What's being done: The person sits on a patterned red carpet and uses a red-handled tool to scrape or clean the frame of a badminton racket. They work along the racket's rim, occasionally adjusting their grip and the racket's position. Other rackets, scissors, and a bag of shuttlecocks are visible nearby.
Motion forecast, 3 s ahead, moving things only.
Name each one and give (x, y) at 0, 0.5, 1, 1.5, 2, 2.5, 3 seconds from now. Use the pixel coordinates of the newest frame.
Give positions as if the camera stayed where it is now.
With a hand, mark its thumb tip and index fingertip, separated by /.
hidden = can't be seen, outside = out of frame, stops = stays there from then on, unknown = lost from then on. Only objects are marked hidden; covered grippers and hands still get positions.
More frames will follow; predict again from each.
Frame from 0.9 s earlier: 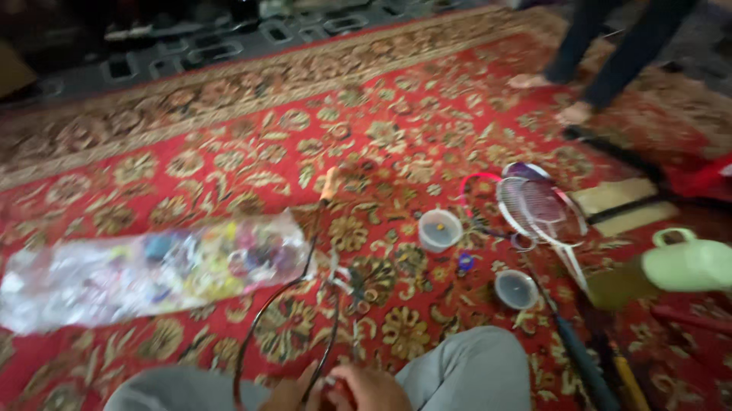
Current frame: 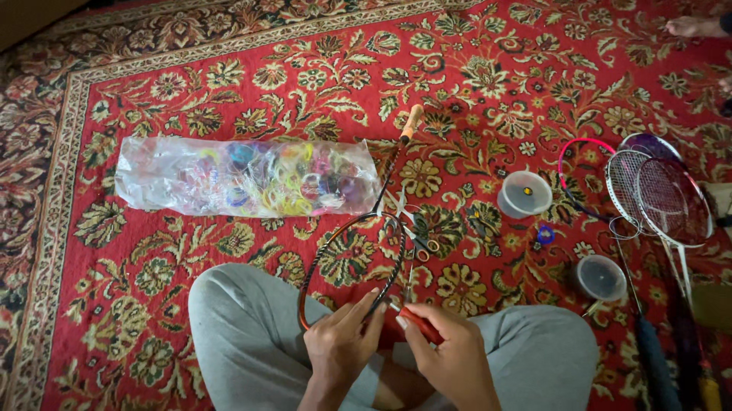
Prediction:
black unstrung badminton racket: (373, 215) (371, 219) (372, 220) (373, 222) (375, 224) (378, 220) (382, 197)
red-handled tool: (419, 324) (407, 330) (406, 329) (411, 325) (400, 328) (400, 320) (402, 290)
left hand: (382, 303)/(376, 291) (379, 314)/(377, 301) (377, 315)/(374, 303) (374, 307)/(365, 299) (376, 315)/(373, 299) (377, 310)/(373, 294) (376, 288)/(385, 276)
right hand: (403, 321)/(406, 307) (399, 333)/(400, 317) (393, 322)/(401, 341) (395, 325)/(397, 310) (390, 325)/(389, 315) (395, 322)/(387, 308) (397, 295)/(395, 281)

